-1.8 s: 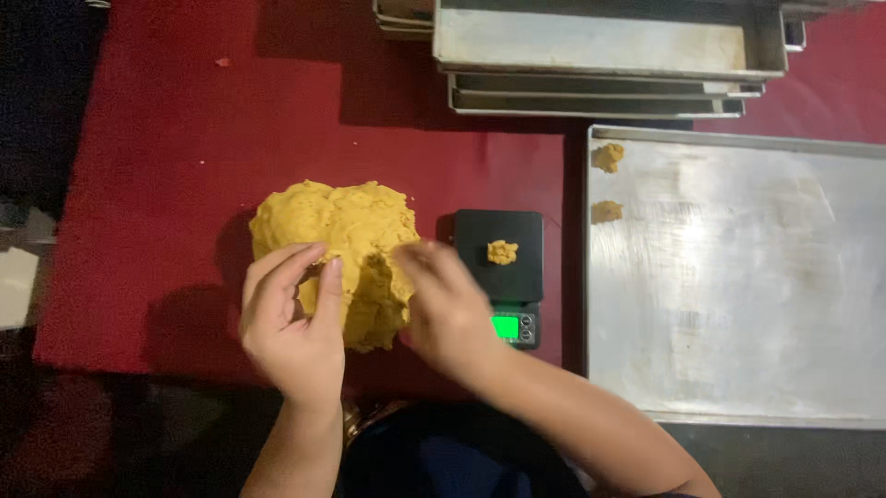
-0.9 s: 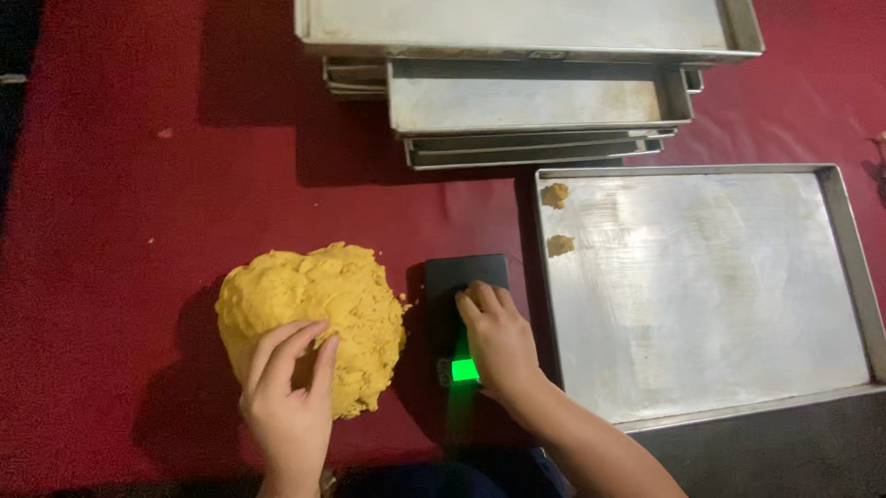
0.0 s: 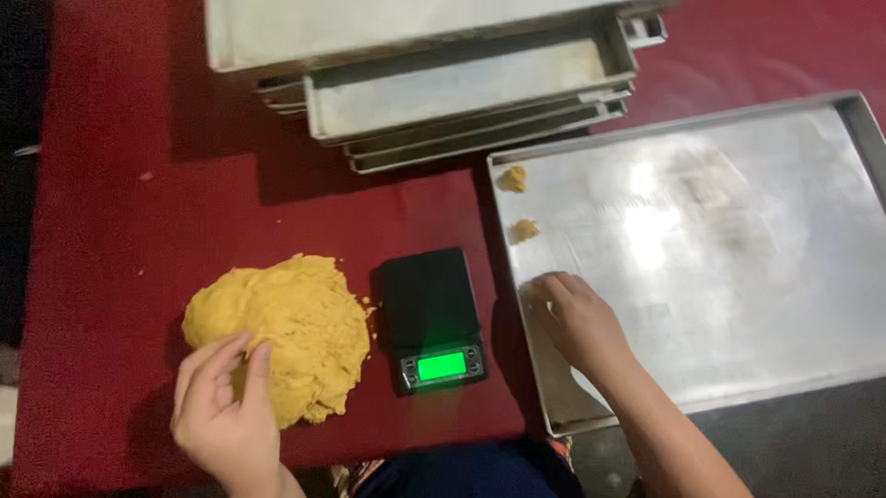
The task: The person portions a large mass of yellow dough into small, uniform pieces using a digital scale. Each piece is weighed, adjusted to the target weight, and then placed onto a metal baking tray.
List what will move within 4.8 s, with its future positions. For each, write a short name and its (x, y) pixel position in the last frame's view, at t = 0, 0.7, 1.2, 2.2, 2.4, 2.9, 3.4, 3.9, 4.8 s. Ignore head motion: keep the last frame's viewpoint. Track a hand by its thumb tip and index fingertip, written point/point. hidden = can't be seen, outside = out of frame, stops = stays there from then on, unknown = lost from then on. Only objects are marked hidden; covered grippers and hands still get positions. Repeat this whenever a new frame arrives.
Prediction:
small yellow dough piece: hidden hidden hidden (353, 285) (395, 287) (416, 295) (416, 295) (415, 297) (404, 299)
tiny yellow dough scrap: hidden hidden hidden hidden hidden hidden hidden (346, 339) (405, 343)
left hand: (259, 337)/(239, 331) (276, 336)/(264, 327) (260, 339)/(247, 334) (256, 340)/(248, 338) (248, 342)/(246, 338) (259, 337)/(258, 336) (259, 340)/(254, 337) (325, 338)/(331, 338) (409, 345)/(402, 332)
right hand: (534, 302)/(531, 289) (330, 322)/(299, 303) (288, 328)/(265, 319) (369, 276)/(357, 263) (402, 295)/(390, 274) (455, 305)/(445, 278) (480, 305)/(470, 295) (431, 303)/(432, 294) (421, 328)/(408, 327)

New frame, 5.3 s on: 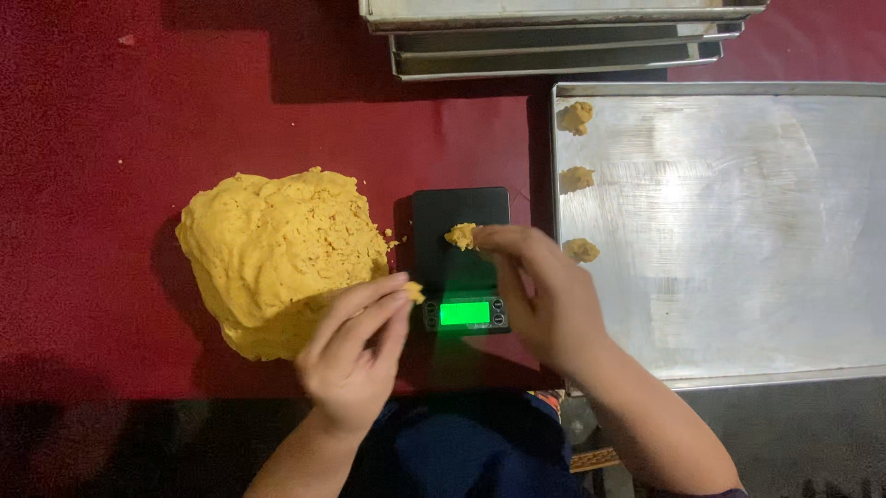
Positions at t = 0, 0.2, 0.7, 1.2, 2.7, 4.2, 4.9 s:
small yellow dough piece: (462, 237) (462, 237) (485, 234) (600, 305) (581, 304) stops
small yellow dough piece: hidden hidden hidden hidden hidden (426, 252) (471, 245)
tiny yellow dough scrap: (413, 292) (395, 290) (354, 284) (421, 270) hidden hidden hidden
left hand: (410, 301)/(407, 294) (345, 296)/(334, 295) (360, 284)/(349, 279) (413, 276)/(405, 269) (306, 263)/(297, 247) (382, 275)/(375, 262) (326, 268)/(336, 256)
right hand: (499, 261)/(477, 243) (502, 244)/(486, 224) (507, 261)/(478, 236) (589, 319)/(589, 285) (342, 241)/(324, 209) (425, 265)/(420, 244) (537, 246)/(528, 220)

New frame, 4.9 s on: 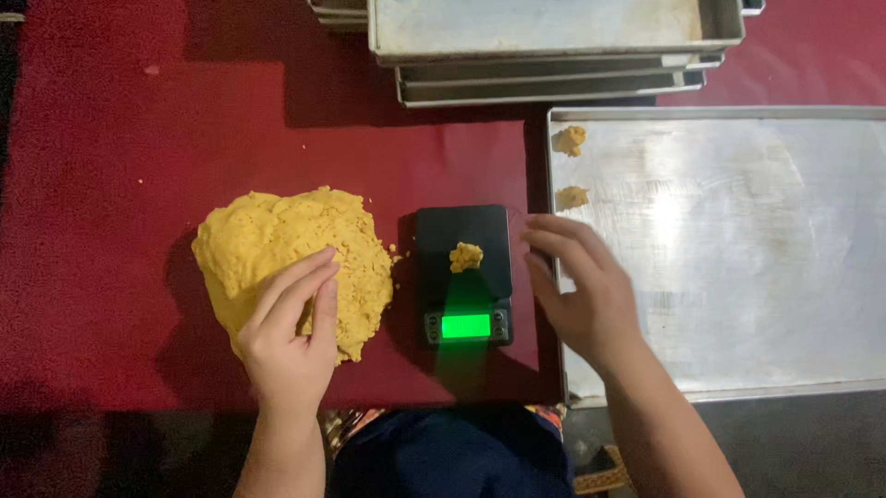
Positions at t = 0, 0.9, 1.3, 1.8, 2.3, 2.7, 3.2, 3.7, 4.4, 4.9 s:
tiny yellow dough scrap: hidden hidden (486, 237) (464, 282) (409, 301) (391, 303) (438, 299) (418, 290) (293, 281) (387, 281)
left hand: (328, 278)/(338, 267) (466, 276)/(454, 252) (452, 275)/(459, 253) (470, 290)/(465, 278) (414, 309)/(409, 306) (385, 308)/(371, 297) (435, 306)/(432, 296) (414, 297)/(413, 286) (296, 289)/(280, 291) (436, 293)/(449, 278)
right hand: (528, 258)/(519, 234) (474, 258)/(468, 256) (493, 243)/(488, 235) (474, 279)/(466, 271) (475, 271)/(476, 267) (451, 293)/(448, 280) (450, 305)/(443, 300) (479, 257)/(465, 258) (501, 243)/(492, 230) (479, 256)/(465, 257)

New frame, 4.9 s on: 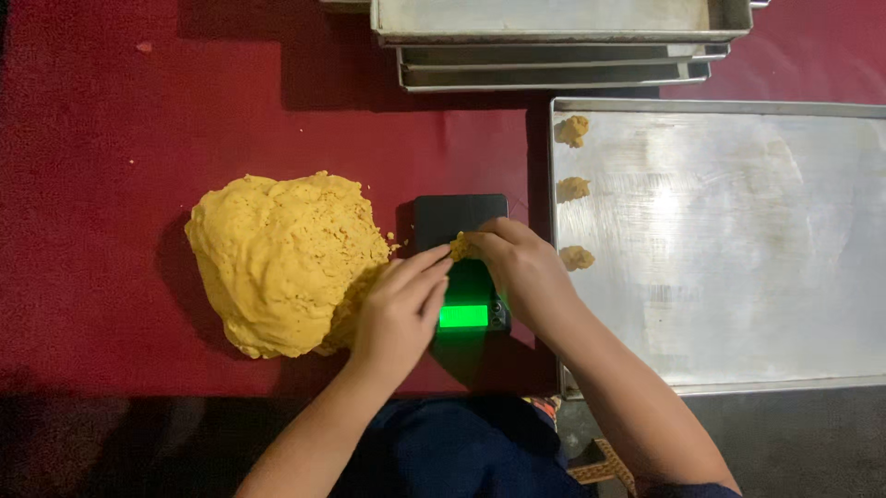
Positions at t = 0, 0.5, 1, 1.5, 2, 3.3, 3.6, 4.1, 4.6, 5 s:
small yellow dough piece: (462, 246) (469, 244) (467, 248) (467, 248) (467, 248) (467, 248) (457, 251) (461, 251) (461, 258) (483, 254)
tiny yellow dough scrap: (388, 263) (458, 265) (441, 287) (255, 293) hidden (261, 268) hidden hidden hidden hidden
left hand: (436, 277)/(450, 263) (456, 270)/(464, 253) (446, 288)/(446, 284) (258, 294)/(247, 309) (428, 310)/(423, 296) (259, 267)/(248, 267) (280, 265)/(273, 255) (268, 267)/(260, 256) (440, 274)/(444, 259) (393, 287)/(393, 278)
right hand: (480, 241)/(465, 242) (483, 241)/(480, 230) (482, 292)/(457, 266) (545, 252)/(533, 225) (445, 317)/(435, 300) (513, 227)/(500, 214) (479, 269)/(450, 247) (471, 264)/(453, 245) (462, 267)/(462, 258) (486, 263)/(481, 249)

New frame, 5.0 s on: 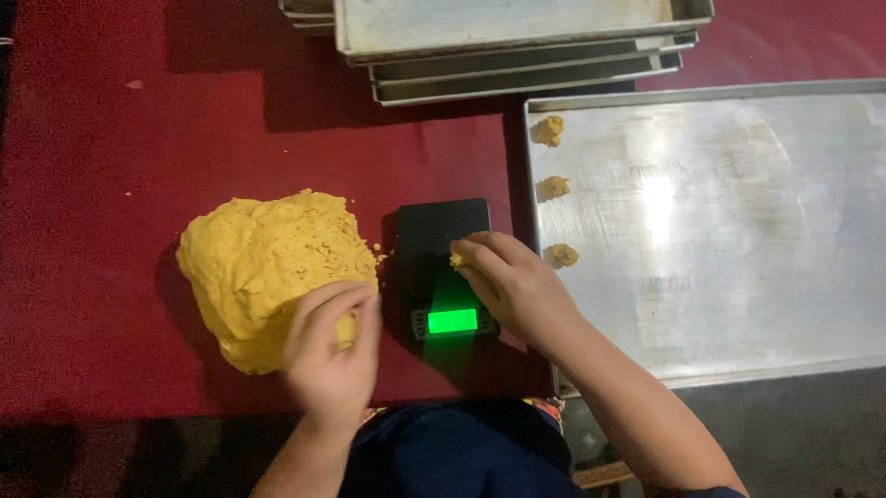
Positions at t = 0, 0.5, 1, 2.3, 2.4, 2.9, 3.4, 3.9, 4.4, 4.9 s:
small yellow dough piece: (458, 259) (611, 317) (571, 352) hidden hidden hidden hidden hidden (570, 351) (570, 351)
small yellow dough piece: hidden hidden hidden hidden hidden hidden (314, 261) (431, 241) (441, 245) (441, 245)
left hand: (371, 296)/(369, 287) (248, 284)/(239, 273) (521, 311)/(534, 298) (241, 290)/(237, 268) (250, 293)/(237, 265) (263, 296)/(254, 269) (276, 299)/(258, 272) (297, 293)/(291, 275) (289, 283)/(286, 263) (288, 279)/(283, 261)
right hand: (465, 267)/(458, 254) (595, 335)/(598, 311) (583, 375)/(579, 360) (349, 298)/(329, 280) (324, 304)/(291, 273) (284, 302)/(262, 287) (317, 271)/(311, 255) (437, 254)/(422, 243) (477, 250)/(473, 240) (496, 241)/(490, 236)

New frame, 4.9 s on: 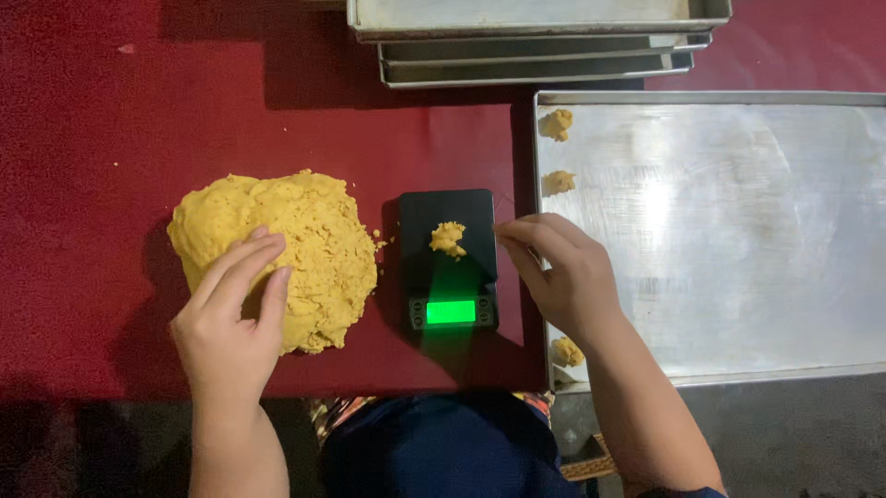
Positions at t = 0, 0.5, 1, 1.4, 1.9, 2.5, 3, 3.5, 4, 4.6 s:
small yellow dough piece: (447, 238) (446, 240) (448, 241) (447, 237) (447, 237) (447, 237) (440, 240) (599, 160) (613, 124) (625, 125)
left hand: (287, 264)/(284, 245) (428, 258)/(431, 245) (436, 257)/(443, 238) (397, 245)/(400, 230) (387, 250)/(391, 237) (417, 269)/(415, 249) (359, 250)/(352, 242) (399, 252)/(397, 241) (407, 261)/(397, 247) (307, 257)/(288, 250)
right hand: (504, 236)/(498, 230) (464, 236)/(455, 230) (481, 228)/(477, 213) (523, 232)/(516, 216) (516, 231)/(514, 216) (433, 268)/(421, 264) (449, 263)/(434, 249) (587, 177)/(582, 155) (619, 134)/(612, 127) (548, 188)/(536, 169)

